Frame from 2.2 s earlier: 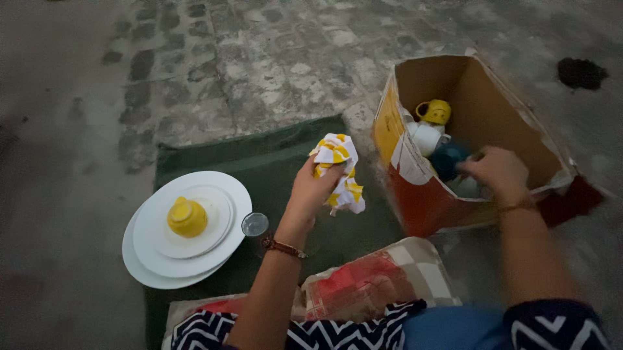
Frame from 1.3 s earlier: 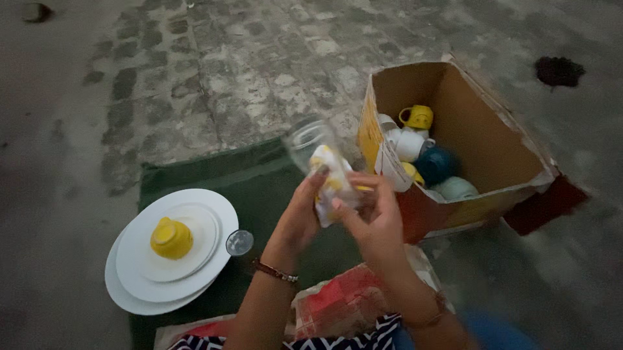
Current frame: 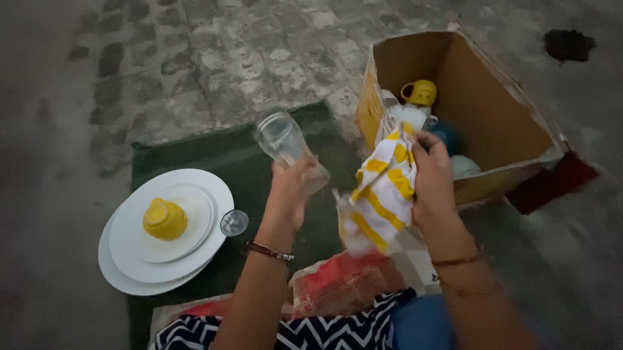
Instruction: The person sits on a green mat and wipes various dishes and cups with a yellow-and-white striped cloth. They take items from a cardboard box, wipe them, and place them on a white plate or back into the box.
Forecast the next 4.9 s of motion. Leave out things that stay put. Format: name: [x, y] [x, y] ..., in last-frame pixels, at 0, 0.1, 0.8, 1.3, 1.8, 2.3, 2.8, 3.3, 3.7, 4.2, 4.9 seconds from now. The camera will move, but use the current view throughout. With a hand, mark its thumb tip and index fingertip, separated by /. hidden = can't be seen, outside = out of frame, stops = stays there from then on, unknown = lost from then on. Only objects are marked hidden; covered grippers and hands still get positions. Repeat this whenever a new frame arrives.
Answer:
yellow-and-white striped cloth: [382, 192] [385, 202] [397, 181] [345, 205] [348, 234] [349, 224] [377, 194] [370, 214] [374, 209] [408, 188] [389, 164]
clear drinking glass: [290, 151] [297, 144] [334, 157] [313, 175] [323, 185] [335, 187] [342, 185] [343, 183] [343, 185] [353, 199] [372, 164]
left hand: [310, 161]/[296, 152] [317, 164]/[288, 142] [303, 146]/[308, 146] [280, 138]/[287, 159] [290, 145]/[298, 162] [299, 156]/[313, 171] [312, 161]/[323, 177] [310, 151]/[311, 167] [308, 159]/[315, 176] [332, 189]/[343, 219] [375, 195]/[349, 154]
right hand: [416, 142]/[413, 137] [416, 147]/[414, 138] [426, 144]/[402, 135] [334, 224]/[330, 198] [327, 213]/[323, 200] [332, 193]/[339, 197] [346, 185]/[355, 192] [378, 159]/[376, 153] [366, 169]/[370, 184] [415, 157]/[413, 165] [394, 156]/[400, 127]

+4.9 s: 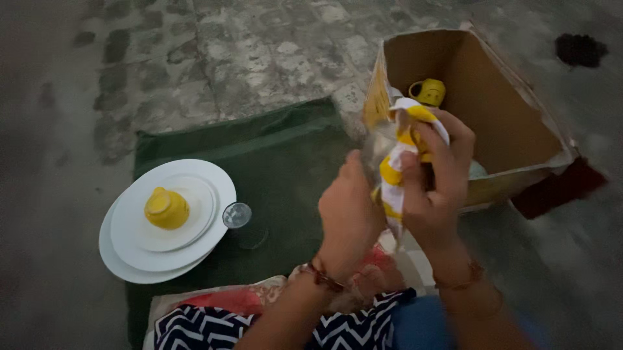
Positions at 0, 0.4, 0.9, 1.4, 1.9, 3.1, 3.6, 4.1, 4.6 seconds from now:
yellow-and-white striped cloth: [401, 160] [418, 161] [414, 206] [446, 197] [433, 203] [348, 204] [346, 184] [356, 185] [372, 209]
clear drinking glass: [382, 160] [396, 161] [391, 179] [406, 216] [407, 184] [316, 146] [380, 225] [372, 231] [264, 141]
left hand: [382, 192]/[358, 149] [379, 192]/[377, 157] [388, 213]/[372, 191] [382, 230]/[410, 239] [419, 223]/[383, 179] [330, 148]/[315, 134] [384, 200]/[370, 177] [375, 208]/[360, 185] [279, 140]/[248, 152]
right hand: [407, 152]/[415, 122] [413, 138]/[433, 135] [419, 141]/[421, 167] [452, 140]/[445, 164] [453, 136]/[441, 157] [352, 173]/[356, 143] [343, 199]/[348, 179] [368, 164]/[358, 192] [380, 156]/[367, 171]

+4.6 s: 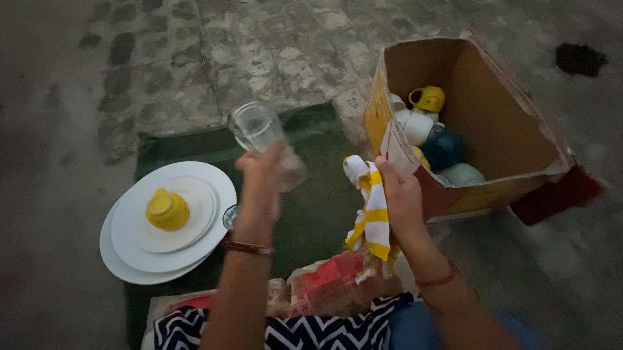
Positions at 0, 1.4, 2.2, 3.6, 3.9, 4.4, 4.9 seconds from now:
yellow-and-white striped cloth: [372, 214] [368, 211] [365, 206] [338, 194] [336, 197] [338, 194] [343, 189]
clear drinking glass: [267, 144] [252, 192] [259, 195] [253, 191] stops
left hand: [282, 143]/[250, 154] [255, 197]/[243, 173] [258, 194]/[254, 167] [326, 156]/[327, 154] [333, 169]/[337, 166] [327, 181]/[346, 149] [318, 182]/[341, 143]
right hand: [381, 161]/[368, 176] [376, 161]/[363, 175] [378, 156]/[361, 166] [363, 171]/[371, 159] [366, 172]/[368, 160] [358, 174]/[358, 153] [379, 157]/[371, 149]

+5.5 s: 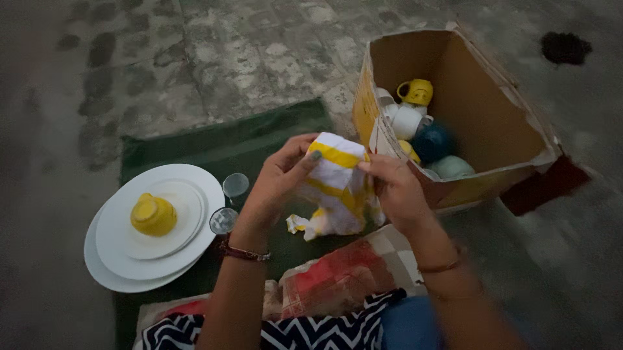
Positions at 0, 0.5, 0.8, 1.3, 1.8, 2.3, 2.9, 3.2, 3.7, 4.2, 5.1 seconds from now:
yellow-and-white striped cloth: [336, 185] [328, 199] [335, 205] [343, 196] [313, 199] [326, 200] [322, 213] [327, 213] [350, 198] [335, 193] [316, 197]
small teal bowl: [432, 142] [432, 142] [432, 142] [432, 142] [420, 140] [427, 146] [311, 148] [296, 166] [207, 153] [249, 156] [287, 166]
left hand: [314, 159]/[322, 146] [318, 159]/[324, 148] [321, 169]/[318, 144] [325, 173]/[323, 172] [302, 167]/[301, 144] [317, 167]/[327, 162] [268, 144]/[321, 156] [263, 143]/[306, 147] [167, 136]/[220, 133] [225, 141]/[244, 139] [263, 148]/[301, 147]
right hand: [367, 170]/[355, 166] [331, 190]/[333, 182] [347, 181]/[344, 171] [372, 151]/[375, 144] [427, 143]/[424, 128] [421, 151]/[428, 149] [332, 177]/[329, 164] [321, 192]/[326, 142] [358, 153]/[358, 148] [342, 152]/[351, 141] [320, 162]/[321, 146]

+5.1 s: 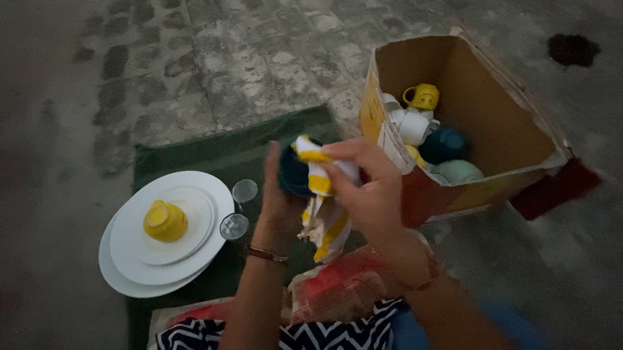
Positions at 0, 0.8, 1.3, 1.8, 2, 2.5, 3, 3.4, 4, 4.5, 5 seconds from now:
yellow-and-white striped cloth: [324, 199] [336, 234] [343, 216] [348, 168] [335, 209] [327, 230] [338, 220] [345, 214] [350, 203] stops
small teal bowl: [295, 170] [327, 178] [323, 167] [329, 191] [327, 186] [320, 165] [328, 162] [319, 158] [250, 165] [208, 191] [216, 196]
left hand: [272, 153]/[308, 152] [332, 166]/[333, 155] [338, 180]/[329, 145] [324, 176]/[332, 165] [318, 174]/[323, 163] [301, 165]/[299, 148] [312, 165]/[318, 175] [306, 162]/[303, 154] [232, 172]/[225, 164] [204, 199]/[212, 200] [215, 201]/[221, 211]
right hand: [327, 165]/[328, 150] [338, 179]/[338, 171] [354, 160]/[338, 156] [346, 178]/[340, 138] [341, 186]/[331, 164] [331, 178]/[333, 183] [337, 178]/[340, 177] [341, 165]/[340, 168] [353, 152]/[352, 151] stops

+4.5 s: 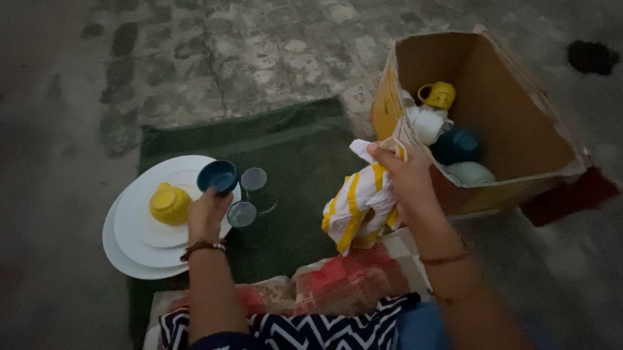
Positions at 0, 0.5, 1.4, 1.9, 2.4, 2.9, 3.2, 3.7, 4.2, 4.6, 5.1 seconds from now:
yellow-and-white striped cloth: [363, 202] [365, 201] [343, 190] [320, 196] [321, 193] [313, 190] [286, 180] [287, 166] [342, 215] [348, 210] [375, 213]
small teal bowl: [217, 178] [225, 183] stops
small teal bowl: [456, 146] [456, 146] [456, 146] [456, 146] [454, 144] [451, 144] [448, 143] [461, 83] [324, 143] [303, 147] [331, 166]
left hand: [212, 186]/[220, 187] [223, 189]/[228, 199] [346, 178]/[341, 162] [312, 167]/[303, 162] [310, 165]/[308, 156] [290, 161]/[290, 155] [247, 155]/[257, 150] [259, 140]/[255, 135] [274, 130]/[326, 137] [263, 133]/[323, 138] [306, 144]/[334, 151]
right hand: [372, 148]/[373, 146] [374, 148]/[373, 145] [356, 161]/[345, 146] [453, 130]/[470, 109] [456, 155]/[450, 133] [456, 150]/[458, 135] [455, 148]/[450, 141] [440, 101]/[451, 73] [333, 162]/[325, 154] [343, 164]/[335, 143] [326, 169]/[322, 158]

